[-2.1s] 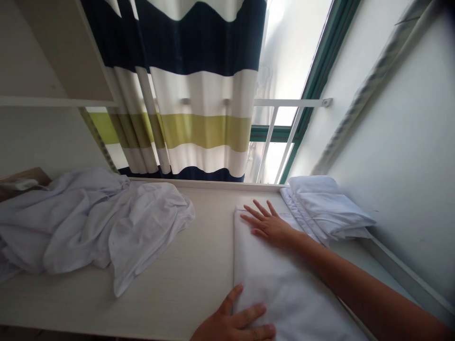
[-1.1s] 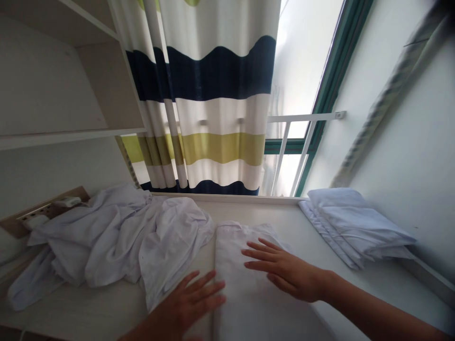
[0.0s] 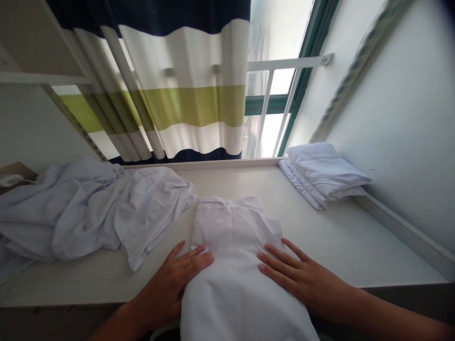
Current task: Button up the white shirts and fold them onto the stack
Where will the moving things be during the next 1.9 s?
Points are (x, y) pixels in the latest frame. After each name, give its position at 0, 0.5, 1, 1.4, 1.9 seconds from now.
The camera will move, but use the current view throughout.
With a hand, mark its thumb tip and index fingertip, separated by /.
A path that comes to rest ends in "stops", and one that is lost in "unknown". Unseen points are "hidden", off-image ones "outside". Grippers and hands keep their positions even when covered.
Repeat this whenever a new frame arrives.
white shirt: (236, 265) (236, 219) (226, 212) (227, 219) (229, 221)
left hand: (197, 289)/(215, 261) (203, 210)/(201, 228) (208, 204)/(213, 187) (215, 213)/(215, 199) (216, 212)/(217, 201)
right hand: (286, 288)/(260, 270) (267, 207)/(257, 216) (238, 212)/(233, 194) (236, 222)/(241, 202) (224, 239)/(220, 200)

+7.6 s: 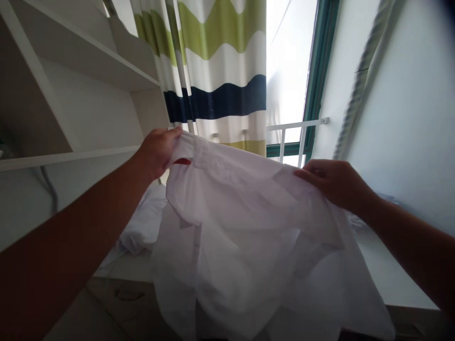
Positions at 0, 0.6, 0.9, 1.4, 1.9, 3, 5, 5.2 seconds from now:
white shirt: (249, 242) (248, 262) (245, 259) (256, 260) (258, 264) (266, 280) (236, 302) (232, 297)
right hand: (294, 172)/(303, 183) (258, 216)/(257, 198) (230, 207)/(232, 193) (258, 186)/(253, 194) (292, 193)/(284, 198) (316, 217)/(306, 222) (229, 281)/(222, 237) (223, 258)/(232, 273)

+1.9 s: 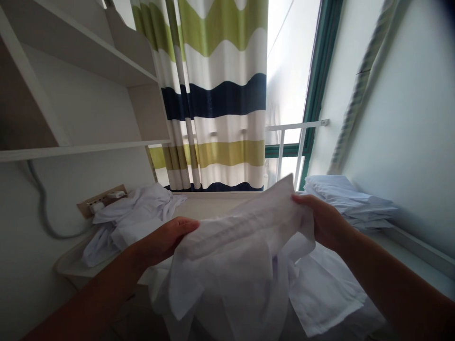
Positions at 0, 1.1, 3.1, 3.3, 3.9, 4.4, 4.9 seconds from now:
white shirt: (249, 270) (257, 288) (224, 311) (220, 306) (228, 307) (225, 301) (235, 282)
left hand: (202, 224)/(203, 239) (188, 287)/(207, 268) (166, 243)/(182, 241) (164, 238)/(182, 236) (172, 271)/(163, 265) (160, 242)/(149, 241) (175, 218)/(165, 225)
right hand: (288, 196)/(280, 201) (312, 223)/(302, 227) (218, 289)/(214, 240) (213, 263)/(222, 279) (258, 253)/(257, 263) (272, 245)/(286, 253) (293, 218)/(302, 215)

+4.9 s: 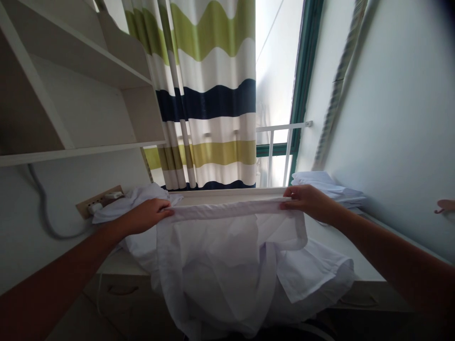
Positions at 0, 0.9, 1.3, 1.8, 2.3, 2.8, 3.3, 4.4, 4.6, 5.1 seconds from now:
white shirt: (231, 260) (242, 269) (238, 270) (238, 269) (241, 262) (242, 268) (241, 269) (242, 268) (241, 267) (238, 270)
left hand: (177, 211)/(168, 218) (217, 232)/(220, 222) (221, 233)/(219, 232) (216, 239)/(217, 236) (233, 216)/(228, 219) (233, 223)/(229, 229) (233, 222)/(233, 231) (232, 222)/(233, 226) stops
right hand: (278, 207)/(286, 204) (243, 238)/(235, 228) (237, 234)/(236, 235) (235, 225)/(232, 223) (232, 222)/(234, 222) (237, 225)/(237, 223) (234, 227)/(233, 227) stops

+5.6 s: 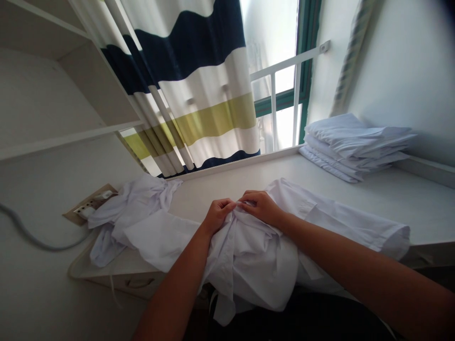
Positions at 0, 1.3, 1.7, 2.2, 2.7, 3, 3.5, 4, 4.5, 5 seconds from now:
left hand: (236, 203)/(236, 210) (239, 207)/(240, 210) (238, 206)/(239, 210) (239, 207)/(237, 212) (241, 206)/(242, 208) (241, 207)/(242, 210) (244, 212)/(243, 213) (243, 208)/(243, 213) stops
right hand: (239, 205)/(238, 207) (242, 206)/(240, 206) (242, 205)/(241, 206) (242, 207)/(240, 207) (245, 205)/(243, 204) (244, 206)/(242, 206) (247, 213)/(246, 213) (247, 208)/(245, 209) stops

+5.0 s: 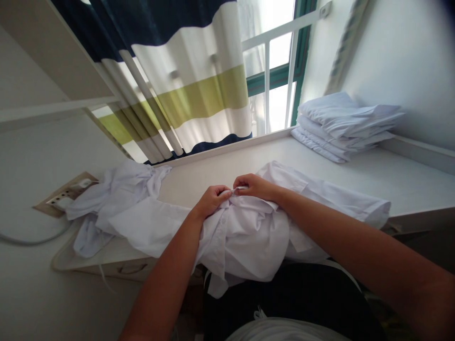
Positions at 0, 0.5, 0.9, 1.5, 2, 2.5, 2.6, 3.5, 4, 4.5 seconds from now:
left hand: (232, 193)/(233, 197) (215, 185)/(211, 182) (220, 221)/(217, 227) (202, 201)/(201, 205) (218, 156)/(213, 156) (226, 175)/(222, 172) (227, 176)/(223, 173) (231, 179)/(227, 177) stops
right hand: (236, 194)/(235, 193) (249, 199)/(258, 197) (256, 194)/(262, 196) (246, 168)/(246, 172) (232, 157)/(227, 156) (233, 174)/(228, 170) (233, 174)/(228, 172) (235, 178)/(229, 178) (232, 178)/(234, 177) (235, 178)/(235, 176)

